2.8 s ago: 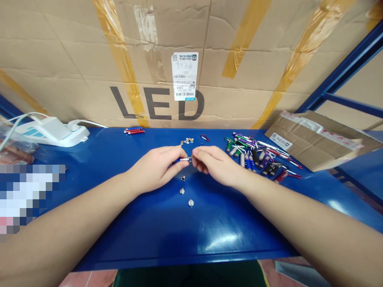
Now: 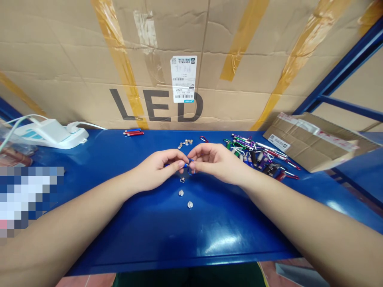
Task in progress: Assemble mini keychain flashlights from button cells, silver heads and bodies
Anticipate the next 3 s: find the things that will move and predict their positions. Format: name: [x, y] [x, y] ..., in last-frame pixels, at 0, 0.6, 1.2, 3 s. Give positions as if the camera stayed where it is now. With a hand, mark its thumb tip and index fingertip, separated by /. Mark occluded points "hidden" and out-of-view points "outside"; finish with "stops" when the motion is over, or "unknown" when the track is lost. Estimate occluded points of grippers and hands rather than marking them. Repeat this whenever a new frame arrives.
blue mini flashlight: [183, 165] [223, 141] [228, 145] hidden
blue carabiner clip: [192, 161] [232, 122] [230, 133] hidden
left hand: [188, 162]/[188, 164] [187, 168]/[189, 164] [187, 171]/[188, 171] [136, 143]/[140, 131]
right hand: [189, 166]/[189, 159] [231, 117]/[238, 116] [230, 131]/[231, 129] unknown

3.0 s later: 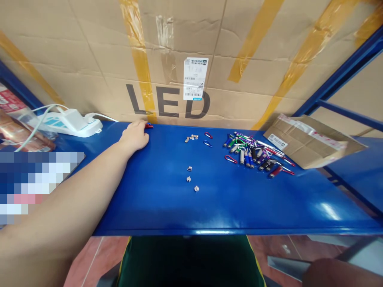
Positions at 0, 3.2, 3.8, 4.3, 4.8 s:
red flashlight body: [147, 127] [166, 143] [166, 143] [164, 141] [168, 141]
left hand: [147, 135]/[150, 125] [167, 145]/[172, 143] stops

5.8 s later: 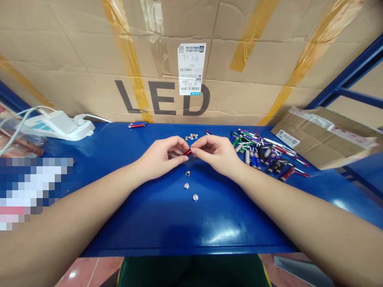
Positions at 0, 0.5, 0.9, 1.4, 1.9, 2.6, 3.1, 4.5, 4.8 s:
red flashlight body: [184, 153] [183, 152] [183, 152] [182, 154] [182, 154] [173, 147] [174, 149] [177, 152] [177, 153]
silver button cell: [191, 150] [190, 150] [190, 151] [189, 153] [189, 155] [179, 147] [181, 150] hidden hidden
left hand: [190, 159]/[187, 152] [188, 158]/[186, 152] [188, 159]/[187, 153] [186, 159]/[186, 153] [186, 159]/[186, 154] [179, 152]/[179, 144] [180, 154]/[181, 151] [183, 158]/[182, 153] [184, 158]/[183, 154]
right hand: [191, 151]/[192, 150] [192, 153]/[193, 155] [193, 155]/[191, 158] [194, 156]/[191, 158] [195, 155]/[194, 156] [189, 151]/[185, 139] [194, 159]/[194, 163] [191, 158]/[189, 157] [190, 159]/[187, 159]

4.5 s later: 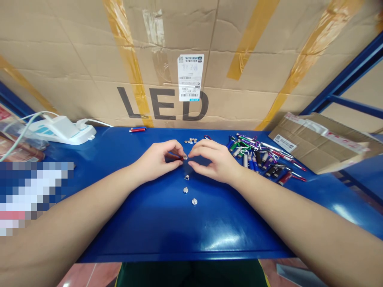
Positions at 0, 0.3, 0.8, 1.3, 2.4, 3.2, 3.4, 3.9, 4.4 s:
silver button cell: [186, 157] [185, 158] [182, 157] [180, 152] hidden [182, 157] [183, 159] [185, 161] [186, 160]
right hand: [191, 162]/[189, 161] [189, 163]/[186, 163] [196, 154]/[193, 157] [195, 151]/[194, 145] [248, 265]/[236, 242] [207, 177]/[204, 183] [187, 161]/[187, 164] [189, 163]/[186, 166] [192, 163]/[188, 163]

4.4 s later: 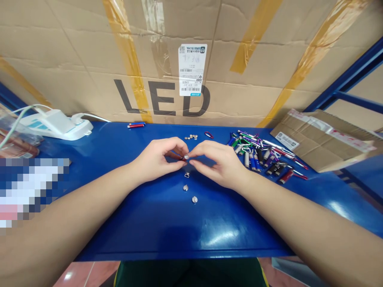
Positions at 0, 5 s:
red flashlight body: [178, 156] [209, 151]
right hand: [192, 161]/[188, 160] [204, 153]/[203, 154]

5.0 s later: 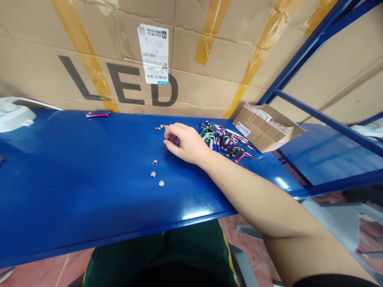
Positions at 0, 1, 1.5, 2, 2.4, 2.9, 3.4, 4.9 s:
red flashlight body: [172, 139] [172, 140] [172, 140] [167, 140] [163, 139] [153, 106] [152, 132] [151, 144]
right hand: [168, 140]/[167, 141] [168, 141]/[167, 142] [167, 141]/[167, 142] [164, 143]/[164, 138] [158, 141]/[162, 137] [167, 135]/[166, 126] [164, 137]/[163, 130] [160, 144]/[160, 148]

